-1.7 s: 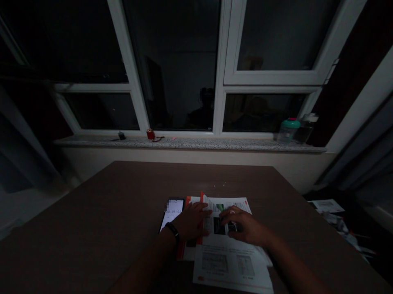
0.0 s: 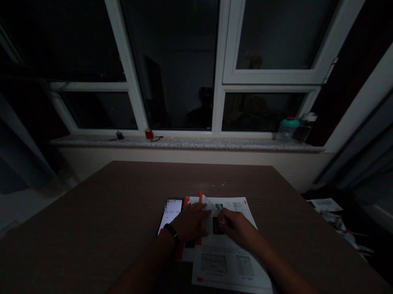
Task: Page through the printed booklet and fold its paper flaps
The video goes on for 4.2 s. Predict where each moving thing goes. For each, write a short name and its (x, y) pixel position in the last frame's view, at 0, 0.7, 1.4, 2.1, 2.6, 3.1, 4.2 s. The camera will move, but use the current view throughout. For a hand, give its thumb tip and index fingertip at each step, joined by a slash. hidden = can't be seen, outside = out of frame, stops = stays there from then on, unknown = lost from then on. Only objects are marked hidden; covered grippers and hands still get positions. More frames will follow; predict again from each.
right hand: (223, 225)/(219, 224) (223, 227)/(218, 226) (235, 227)/(231, 225) (245, 230)/(242, 228) (230, 222)/(230, 220) (234, 220)/(230, 216) (239, 219)/(233, 219)

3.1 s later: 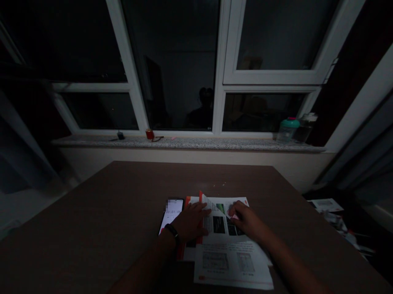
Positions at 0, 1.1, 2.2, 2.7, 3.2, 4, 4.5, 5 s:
loose printed sheet with orange edge: (227, 247) (225, 243) (225, 243) (224, 243) (224, 244) (224, 244) (217, 247) (214, 248)
small pink paper cutter: (234, 216) (234, 218) (239, 228) (248, 239) (233, 223) (232, 224) (229, 227) (225, 230)
right hand: (235, 220)/(231, 216) (240, 219)/(234, 219) (241, 231)/(239, 235) (253, 245)/(250, 246) (236, 226)/(233, 226) (237, 226)/(233, 228) (236, 232)/(230, 231) (232, 235)/(225, 233)

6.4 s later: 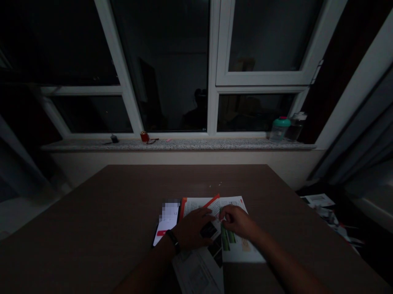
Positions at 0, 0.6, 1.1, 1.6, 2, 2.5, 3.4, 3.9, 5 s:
loose printed sheet with orange edge: (200, 252) (194, 254) (196, 253) (225, 239) (226, 239) (224, 240) (221, 245) (198, 240) (197, 233)
small pink paper cutter: (222, 220) (222, 222) (230, 211) (225, 219) (225, 219) (224, 219) (227, 217) (220, 220) (216, 229)
left hand: (210, 247)/(216, 220) (213, 246)/(214, 228) (212, 240)/(217, 224) (203, 222)/(210, 213) (210, 242)/(210, 213) (207, 239)/(217, 219) (210, 236)/(217, 218) (207, 231)/(211, 216) (213, 240)/(217, 215)
right hand: (227, 223)/(222, 221) (226, 226)/(221, 224) (231, 212)/(228, 211) (228, 222)/(225, 220) (228, 223)/(224, 221) (228, 224)/(225, 223) (229, 218)/(227, 218) (221, 223)/(222, 220) (221, 232)/(220, 232)

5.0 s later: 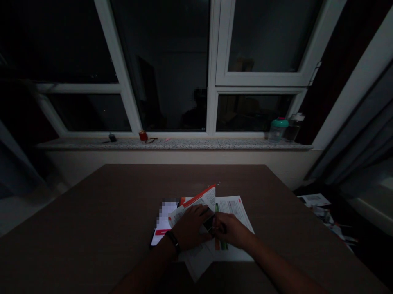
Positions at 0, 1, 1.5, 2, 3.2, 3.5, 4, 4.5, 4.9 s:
small pink paper cutter: (214, 229) (215, 228) (216, 223) (215, 220) (216, 223) (216, 224) (216, 222) stops
right hand: (219, 232)/(218, 231) (221, 235)/(220, 234) (220, 228)/(219, 228) (220, 228)/(220, 228) (218, 239)/(219, 239) (218, 230)/(220, 231) (218, 229)/(218, 228) (219, 229)/(218, 227) (217, 234)/(217, 236)

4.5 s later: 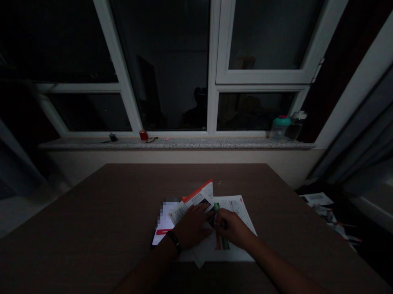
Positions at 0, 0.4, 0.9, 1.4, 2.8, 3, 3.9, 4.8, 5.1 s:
loose printed sheet with orange edge: (196, 224) (196, 224) (197, 224) (197, 225) (199, 234) (199, 234) (199, 243) stops
small pink paper cutter: (216, 221) (217, 219) (217, 216) (218, 213) (218, 212) (218, 216) hidden hidden hidden
left hand: (210, 234)/(216, 214) (210, 233)/(216, 213) (210, 235)/(216, 214) (210, 237)/(217, 215) (214, 241)/(217, 217) (214, 237)/(217, 216) (213, 232)/(214, 225) (213, 237)/(218, 220) (213, 237)/(218, 219)
right hand: (220, 228)/(219, 227) (218, 234)/(218, 236) (220, 228)/(218, 231) (220, 220)/(219, 224) (222, 217)/(221, 221) (222, 220)/(220, 223) (221, 229)/(219, 231) (222, 229)/(219, 232) (222, 218)/(220, 222)

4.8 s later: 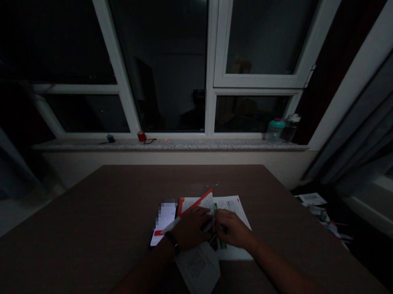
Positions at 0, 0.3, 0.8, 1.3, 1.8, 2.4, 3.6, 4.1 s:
loose printed sheet with orange edge: (196, 244) (196, 245) (192, 249) (192, 249) (192, 253) (192, 254) (192, 256) (191, 258)
right hand: (220, 229)/(217, 232) (219, 218)/(217, 222) (219, 224)/(217, 226) (218, 216)/(217, 221) (218, 226)/(217, 229) (222, 216)/(220, 218) (219, 215)/(221, 215) (219, 219)/(221, 218)

